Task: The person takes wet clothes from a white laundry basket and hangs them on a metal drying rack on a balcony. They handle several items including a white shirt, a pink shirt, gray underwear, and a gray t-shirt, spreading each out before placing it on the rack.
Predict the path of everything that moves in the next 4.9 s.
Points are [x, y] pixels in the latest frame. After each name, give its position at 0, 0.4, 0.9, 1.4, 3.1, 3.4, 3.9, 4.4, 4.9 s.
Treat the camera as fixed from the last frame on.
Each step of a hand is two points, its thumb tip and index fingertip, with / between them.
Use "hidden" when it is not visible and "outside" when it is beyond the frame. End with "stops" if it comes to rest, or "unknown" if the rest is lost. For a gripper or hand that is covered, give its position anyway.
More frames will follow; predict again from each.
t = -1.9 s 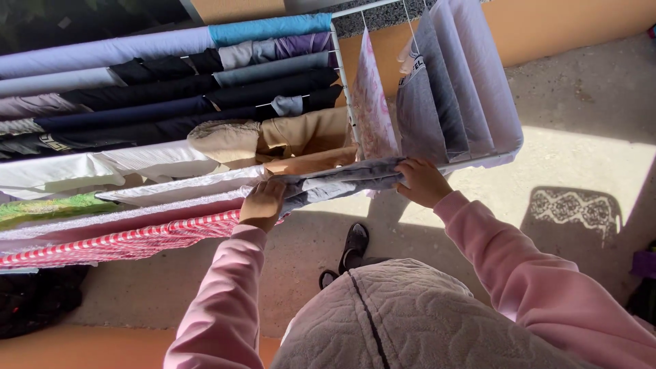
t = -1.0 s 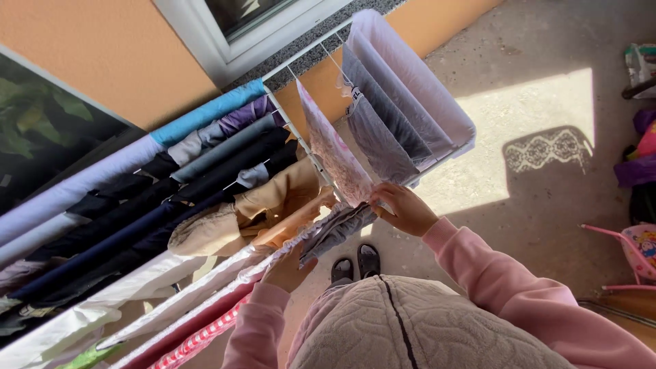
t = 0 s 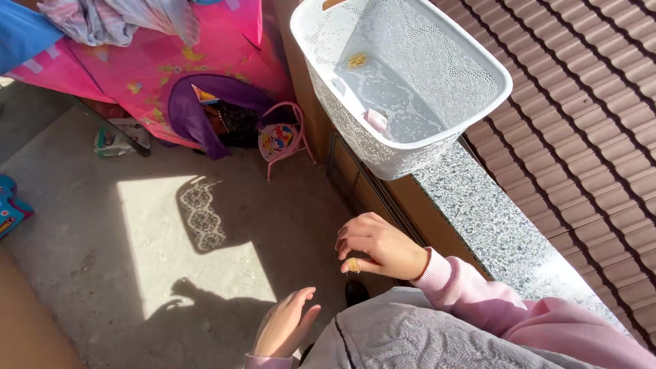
gray argyle sock: hidden [388, 145] [388, 145] [388, 145] [449, 124] [382, 277] outside outside outside
gray argyle sock: hidden [341, 96] [341, 96] [341, 96] [342, 103] [360, 246] [361, 348] outside outside
small pink sock: [375, 120] [375, 120] [375, 120] [380, 100] [401, 146] [333, 259] outside outside outside
small yellow sock: [357, 62] [357, 62] [357, 62] hidden hidden [338, 225] [364, 311] outside outside
left hand: [317, 304]/[313, 289] [306, 139]/[307, 121] [308, 44]/[313, 28] [357, 61]/[356, 63] [329, 130]/[366, 125] [315, 247]/[351, 237] [276, 361]/[286, 352] outside outside
right hand: [342, 269]/[342, 257] [417, 133]/[421, 136] [386, 105]/[389, 100] [396, 93]/[399, 99] [421, 148]/[450, 157] [347, 270]/[373, 271] outside outside outside

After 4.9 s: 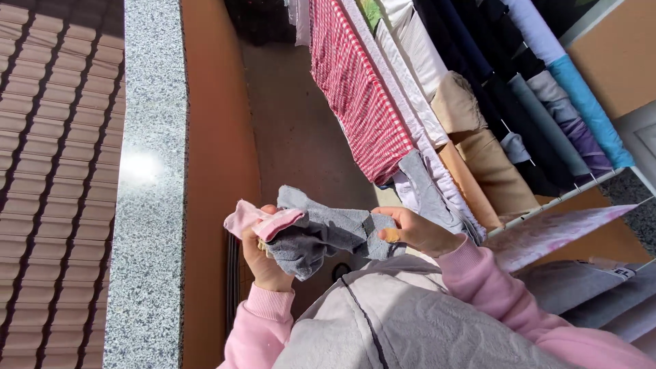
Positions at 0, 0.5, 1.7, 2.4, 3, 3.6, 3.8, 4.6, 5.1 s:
gray argyle sock: [343, 228] [312, 59] outside outside stops
gray argyle sock: [295, 253] [245, 97] outside outside outside outside outside outside outside
small pink sock: [260, 220] [214, 65] outside outside outside outside outside outside outside
small yellow sock: [263, 246] [218, 80] outside hidden hidden outside outside outside outside
left hand: [257, 223]/[271, 212] [210, 62]/[226, 61] outside outside outside outside outside outside outside
right hand: [379, 234]/[368, 218] [369, 58]/[362, 55] outside outside outside outside outside outside outside

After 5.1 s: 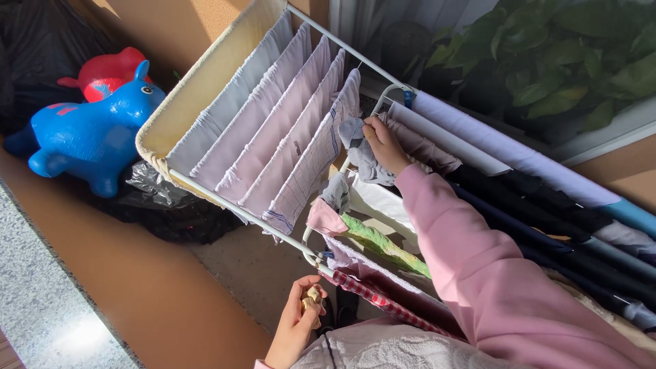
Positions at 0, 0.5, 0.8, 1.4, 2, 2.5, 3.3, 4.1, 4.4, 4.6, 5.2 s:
gray argyle sock: [362, 150] [344, 151] [338, 147] [351, 160] stops
small yellow sock: [313, 298] [311, 299] [320, 296] [314, 277] [329, 252] [310, 286] [270, 307] [271, 313] [276, 307] [273, 308] [289, 302]
left hand: [315, 304]/[320, 281] [316, 305]/[313, 282] [326, 300]/[327, 281] [312, 281]/[310, 259] [314, 248]/[318, 243] [292, 278]/[288, 282] [249, 289]/[254, 291] [253, 299]/[254, 305] [242, 288]/[246, 295] [228, 286]/[234, 296] [251, 297]/[260, 291]
right hand: [365, 128]/[364, 131] [349, 143]/[353, 143] [324, 162]/[345, 161] [352, 156]/[365, 152] [335, 249]/[339, 237] [328, 283]/[324, 272] [287, 306]/[286, 293] [297, 317]/[293, 306] [310, 313]/[308, 307] [314, 313]/[313, 306] [325, 304]/[324, 292]

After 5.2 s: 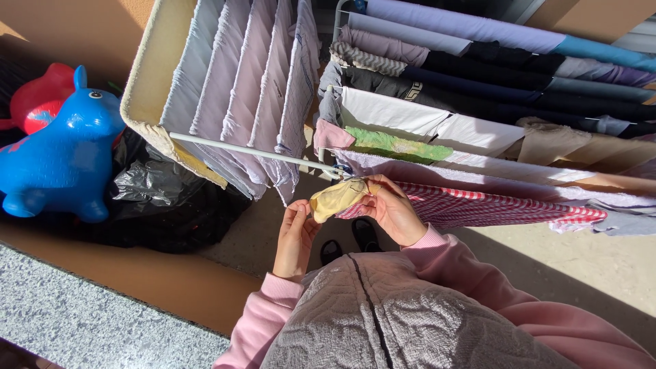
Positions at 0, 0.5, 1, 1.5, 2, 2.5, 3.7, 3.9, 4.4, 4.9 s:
small yellow sock: [337, 199] [334, 202] [332, 227] [346, 215] [341, 215] [344, 213] [336, 213] [336, 216] [336, 216] [338, 211]
left hand: [303, 207]/[306, 204] [324, 207]/[324, 208] [312, 208]/[314, 208] [316, 217]/[333, 220] [335, 221]/[326, 217] [338, 228]/[330, 222] [308, 201]/[316, 214] [313, 200]/[319, 216] [303, 200]/[317, 216] [289, 202]/[308, 215]
right hand: [370, 185]/[364, 178] [354, 195]/[351, 187] [348, 208]/[344, 204] [360, 186]/[353, 184] [352, 192]/[350, 197] [353, 180]/[352, 184] [345, 182]/[340, 192] [342, 187]/[338, 200] [352, 182]/[343, 193] [363, 170]/[360, 183]

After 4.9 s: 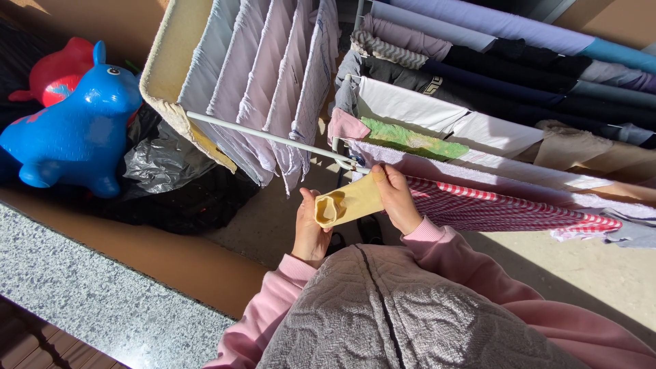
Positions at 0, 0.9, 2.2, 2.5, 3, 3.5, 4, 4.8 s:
small yellow sock: [350, 201] [329, 170] hidden hidden hidden hidden hidden hidden
left hand: [302, 188]/[320, 203] [316, 180]/[319, 180] [405, 182]/[404, 195] [532, 213]/[534, 228] outside outside outside outside
right hand: [378, 162]/[373, 175] [336, 145]/[329, 143] [528, 199]/[525, 203] outside/[655, 279] outside outside outside outside

